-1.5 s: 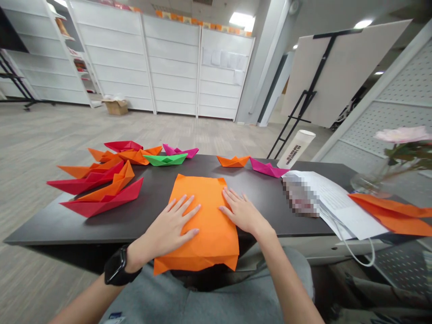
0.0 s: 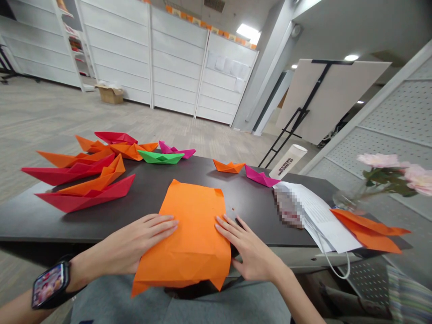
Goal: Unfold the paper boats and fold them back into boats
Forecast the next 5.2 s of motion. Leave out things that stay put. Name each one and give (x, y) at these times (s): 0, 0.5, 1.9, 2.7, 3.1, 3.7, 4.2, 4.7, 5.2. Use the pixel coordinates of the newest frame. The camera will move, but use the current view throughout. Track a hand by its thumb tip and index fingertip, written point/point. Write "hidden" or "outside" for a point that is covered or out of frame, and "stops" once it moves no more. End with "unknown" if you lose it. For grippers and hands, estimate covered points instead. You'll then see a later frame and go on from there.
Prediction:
orange origami paper: (189, 234) (198, 208) (198, 209) (181, 215) (184, 217) (185, 209) (184, 211) stops
left hand: (159, 254)/(181, 230) (171, 214)/(173, 208) (182, 259)/(197, 228) (163, 241)/(175, 219) (159, 231)/(172, 221) (163, 212)/(162, 198) (162, 215)/(167, 202) (163, 215)/(167, 203) (163, 214)/(167, 190)
right hand: (240, 259)/(216, 228) (225, 218)/(222, 224) (214, 255)/(210, 231) (199, 235)/(204, 209) (205, 246)/(201, 238) (207, 198)/(204, 197) (208, 206)/(211, 202) (210, 205)/(215, 208) (207, 204)/(208, 197)

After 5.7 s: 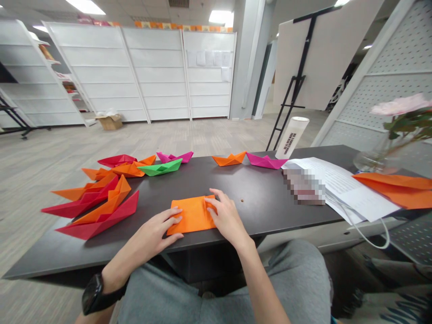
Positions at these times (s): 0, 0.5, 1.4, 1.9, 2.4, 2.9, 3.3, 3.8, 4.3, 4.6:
orange origami paper: (192, 215) (194, 208) (194, 211) (192, 221) (194, 220) (195, 221) (208, 215) (197, 214) (198, 210) (198, 206)
left hand: (181, 235)/(184, 221) (194, 262)/(199, 225) (179, 259)/(184, 228) (189, 250)/(196, 240) (182, 250)/(190, 236) (181, 233)/(181, 219) (199, 248)/(217, 239) (206, 260)/(213, 229) (206, 244)/(208, 228) (202, 229)/(207, 224)
right hand: (213, 208)/(203, 201) (199, 221)/(193, 210) (218, 229)/(210, 218) (208, 249)/(199, 229) (205, 249)/(206, 235) (206, 240)/(209, 235) (230, 220)/(229, 194) (240, 231)/(217, 219) (232, 241)/(213, 227) (224, 222)/(217, 221)

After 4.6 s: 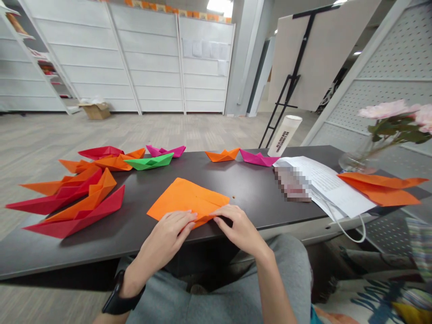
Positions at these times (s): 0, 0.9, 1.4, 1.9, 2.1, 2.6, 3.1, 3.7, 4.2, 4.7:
orange origami paper: (188, 202) (184, 203) (184, 204) (183, 214) (180, 219) (189, 211) (191, 209) stops
left hand: (192, 225)/(197, 220) (194, 232)/(201, 216) (194, 237)/(199, 219) (175, 248)/(180, 227) (159, 250)/(175, 241) (180, 210)/(184, 203) (188, 225)/(195, 213) (190, 227)/(197, 212) (189, 227)/(193, 215) (187, 227)/(188, 209)
right hand: (215, 218)/(207, 218) (209, 208)/(201, 202) (204, 217)/(201, 203) (205, 217)/(198, 205) (204, 221)/(196, 211) (203, 223)/(195, 213) (203, 221)/(197, 213) (205, 198)/(198, 187) (204, 209)/(193, 207) (200, 223)/(193, 209)

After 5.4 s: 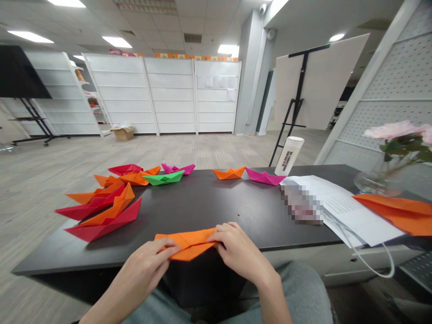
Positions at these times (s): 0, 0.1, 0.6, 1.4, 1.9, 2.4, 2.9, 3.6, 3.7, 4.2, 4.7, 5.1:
orange origami paper: (189, 243) (194, 239) (201, 223) (202, 223) (202, 217) (203, 215) (203, 217) (207, 214) (207, 216) (212, 212) (214, 214) (210, 216)
left hand: (166, 256)/(180, 253) (167, 249)/(174, 246) (182, 218)/(182, 211) (183, 239)/(189, 228) (179, 220)/(186, 217) (190, 239)/(195, 228) (177, 232)/(178, 228) (199, 218)/(203, 200) (200, 217)/(203, 208) (199, 212)/(197, 212) (203, 211)/(206, 217) (206, 207)/(207, 209)
right hand: (219, 242)/(206, 247) (219, 237)/(208, 241) (225, 218)/(219, 210) (226, 240)/(220, 226) (228, 218)/(223, 214) (202, 242)/(196, 225) (225, 236)/(216, 228) (230, 217)/(223, 216) (231, 214)/(225, 212) (231, 222)/(230, 208) (231, 222)/(225, 217) (232, 221)/(228, 216)

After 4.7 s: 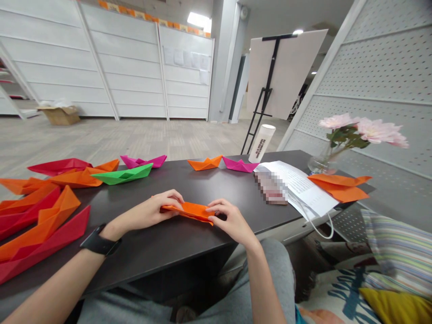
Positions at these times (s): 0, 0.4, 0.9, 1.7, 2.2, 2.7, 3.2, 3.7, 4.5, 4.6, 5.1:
orange origami paper: (192, 212) (188, 214) (186, 215) (181, 212) (184, 208) (183, 209) (184, 206) (195, 191) (198, 189) stops
left hand: (178, 211)/(183, 216) (182, 205)/(184, 206) (182, 205)/(183, 205) (181, 206)/(184, 202) (178, 216)/(186, 201) (180, 214)/(186, 200) (181, 212)/(184, 203) (168, 192)/(163, 185) (171, 190)/(170, 190) (174, 196)/(171, 191) (172, 194)/(170, 195)
right hand: (211, 217)/(205, 213) (212, 216)/(208, 211) (212, 220)/(205, 222) (207, 234)/(197, 220) (211, 210)/(214, 205) (211, 210)/(212, 210) (211, 211)/(207, 213) (216, 204)/(215, 204) stops

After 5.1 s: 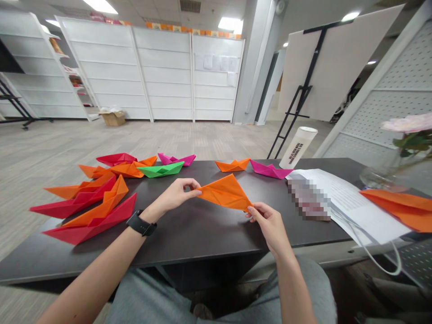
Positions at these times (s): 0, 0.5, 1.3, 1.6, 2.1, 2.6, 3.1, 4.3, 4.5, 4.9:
left hand: (202, 192)/(200, 193) (202, 194)/(200, 195) (202, 191)/(197, 181) (202, 188)/(195, 181) (204, 192)/(199, 190) (203, 189)/(201, 190) (202, 189)/(197, 182) (202, 193)/(199, 192) (204, 194)/(198, 194) (205, 199)/(203, 195)

